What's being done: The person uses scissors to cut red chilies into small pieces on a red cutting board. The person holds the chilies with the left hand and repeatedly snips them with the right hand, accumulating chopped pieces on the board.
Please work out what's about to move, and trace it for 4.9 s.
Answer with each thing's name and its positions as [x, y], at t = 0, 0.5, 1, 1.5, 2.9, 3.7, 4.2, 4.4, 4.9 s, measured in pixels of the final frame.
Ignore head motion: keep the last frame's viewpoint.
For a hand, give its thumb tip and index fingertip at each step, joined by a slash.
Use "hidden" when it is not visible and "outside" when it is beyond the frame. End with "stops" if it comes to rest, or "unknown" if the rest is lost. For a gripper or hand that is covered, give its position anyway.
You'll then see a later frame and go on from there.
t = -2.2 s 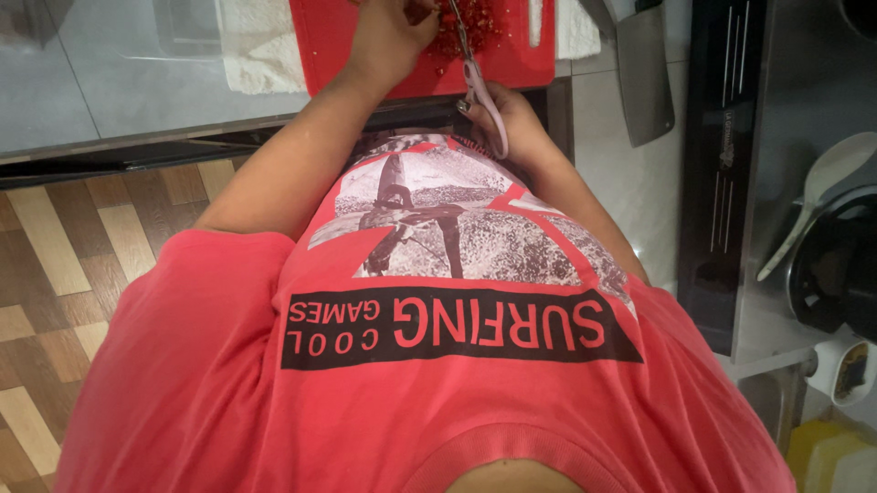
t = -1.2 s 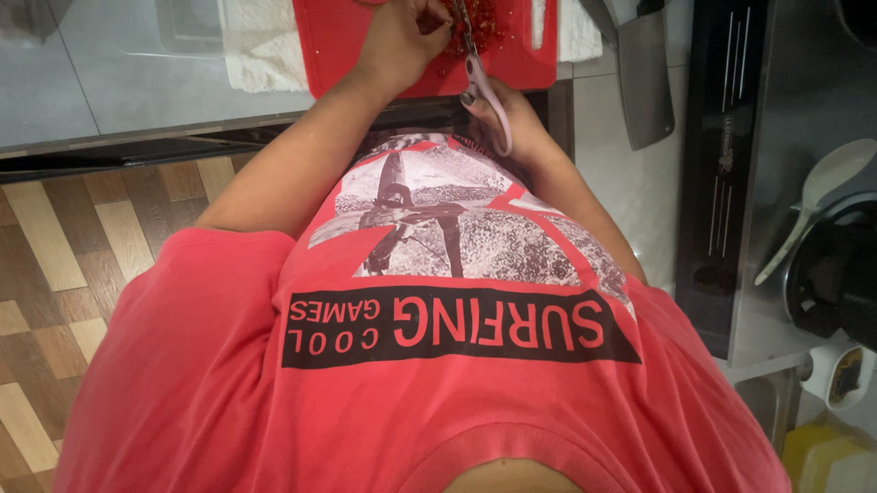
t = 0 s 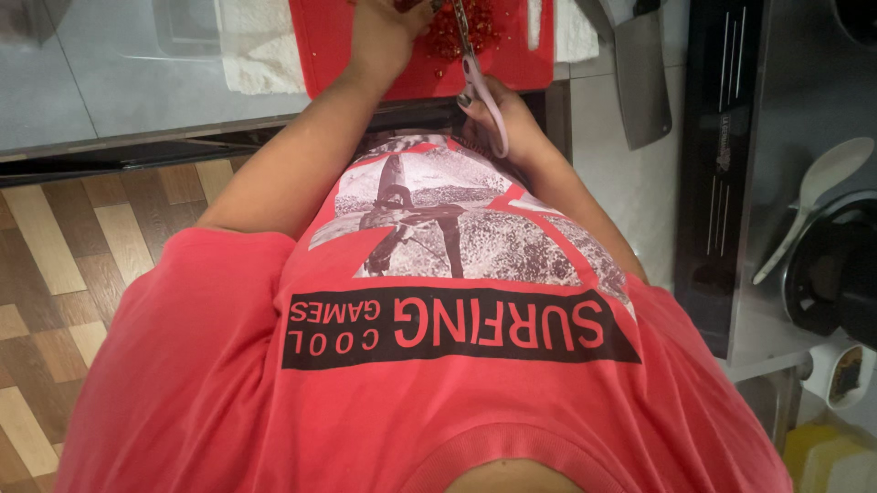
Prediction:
pink-handled kitchen scissors: [471, 66] [467, 65] [467, 65] [466, 65] [476, 63] [507, 54] [501, 52] [503, 54] [539, 4]
left hand: [431, 4]/[426, 4] [449, 14]/[442, 6] [441, 17]/[442, 4] [437, 8]/[438, 8] [434, 0]/outside unknown
right hand: [463, 102]/[462, 89] [456, 100]/[460, 93] [457, 102]/[460, 98] [462, 100]/[458, 89] [471, 92]/[463, 86] [510, 98]/[496, 60] [500, 97]/[491, 57] [501, 97]/[491, 80] [497, 27]/outside

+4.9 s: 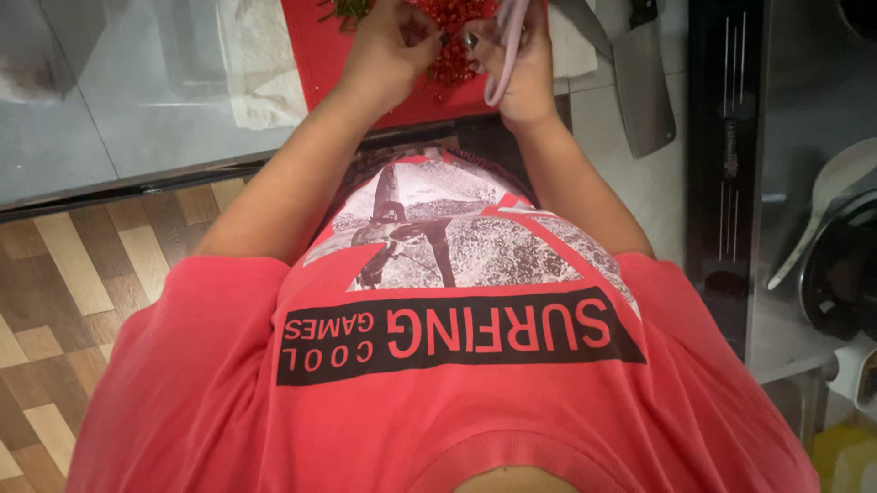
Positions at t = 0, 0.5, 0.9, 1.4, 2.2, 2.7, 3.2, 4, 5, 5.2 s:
pink-handled kitchen scissors: [515, 16] [506, 18] [520, 19] [484, 83] [476, 69] stops
small red chili: [454, 37] [455, 48] [461, 39] [426, 12] [441, 36] [435, 31] [440, 35] [429, 23] [445, 35] [439, 32]
left hand: [436, 35]/[424, 24] [442, 54]/[426, 16] [441, 59]/[436, 64] [407, 31]/[403, 62] [423, 46]/[409, 66] [416, 41]/[404, 71] [423, 45]/[408, 75] [409, 30]/[404, 58] [427, 44]/[410, 58] [423, 42]/[409, 49]
right hand: [477, 40]/[503, 2] [469, 41]/[492, 5] [482, 24]/[500, 10] [478, 123]/[476, 103] [469, 106]/[468, 96] [468, 108]/[470, 107] [463, 103]/[466, 101] stops

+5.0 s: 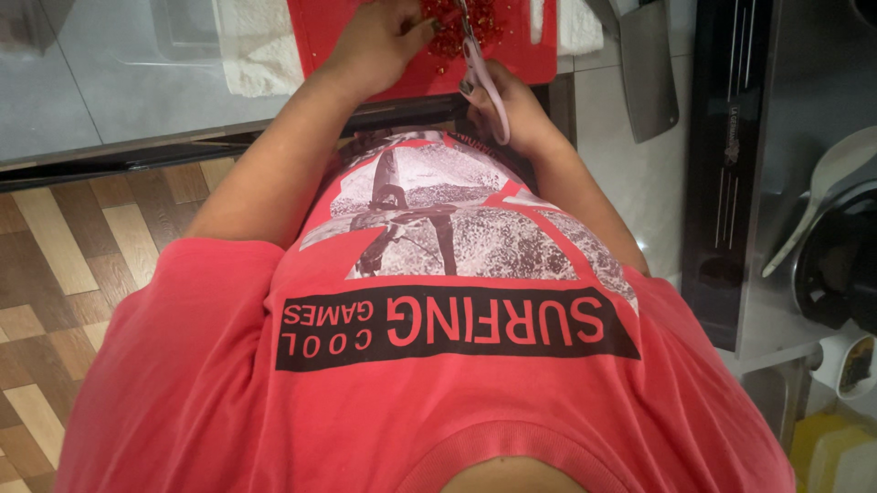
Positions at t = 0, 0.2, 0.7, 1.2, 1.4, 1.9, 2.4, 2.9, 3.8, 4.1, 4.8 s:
left hand: [431, 25]/[412, 40] [426, 22]/[411, 30] [431, 22]/[418, 38] [428, 21]/[421, 35] [431, 23]/[421, 38] [424, 14]/[422, 27] [434, 19]/[424, 39] [432, 15]/[432, 30] [430, 12]/[437, 19] stops

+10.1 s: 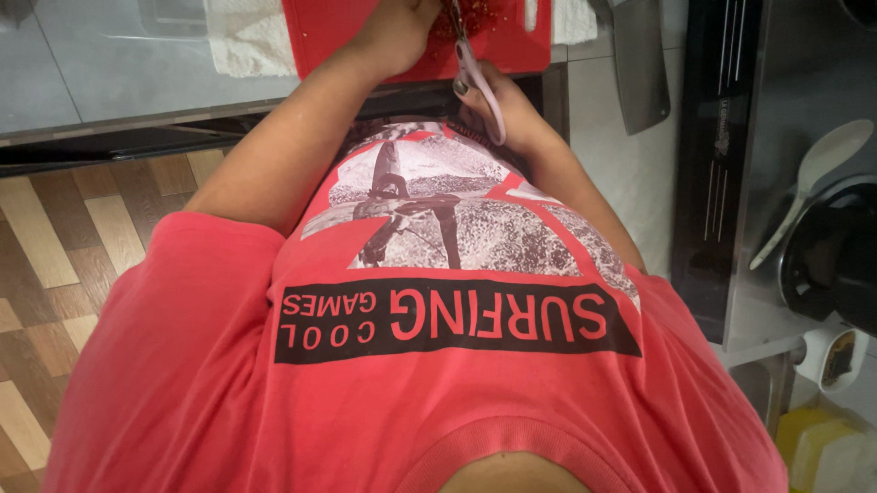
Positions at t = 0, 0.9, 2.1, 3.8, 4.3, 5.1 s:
pink-handled kitchen scissors: [465, 52] [466, 48] [472, 54] [479, 47] [500, 28] outside
right hand: [460, 89]/[463, 87] [458, 84]/[459, 80] [485, 95]/[461, 91] [474, 92]/[467, 75] [485, 74]/[489, 35] outside

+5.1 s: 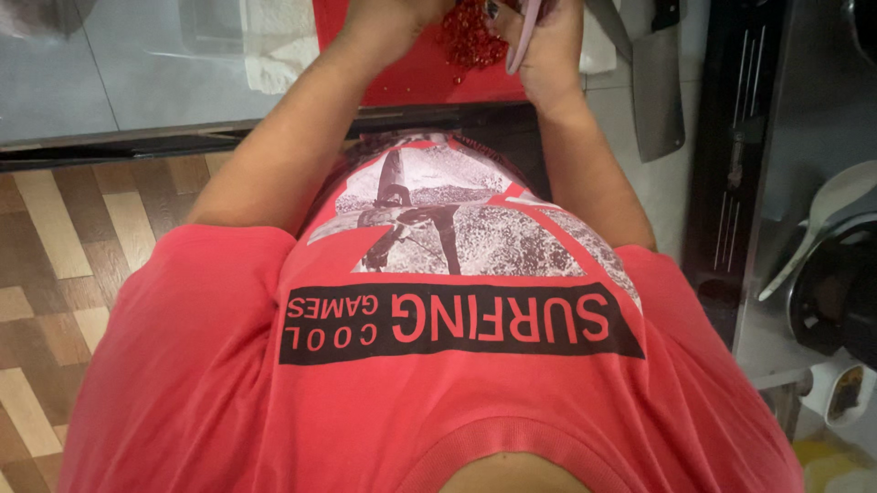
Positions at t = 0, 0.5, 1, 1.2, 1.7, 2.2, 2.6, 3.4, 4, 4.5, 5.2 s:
pink-handled kitchen scissors: [529, 14] [521, 44] [490, 50] [493, 50] [492, 63] [489, 68] stops
small red chili: [466, 4] outside [453, 6] [454, 8] [455, 11] hidden hidden hidden hidden hidden hidden
right hand: [494, 11]/[511, 4] [503, 77]/[516, 39] [476, 90]/[484, 76] [480, 89]/[486, 82] [476, 100]/[484, 95] [474, 107]/[481, 100] stops

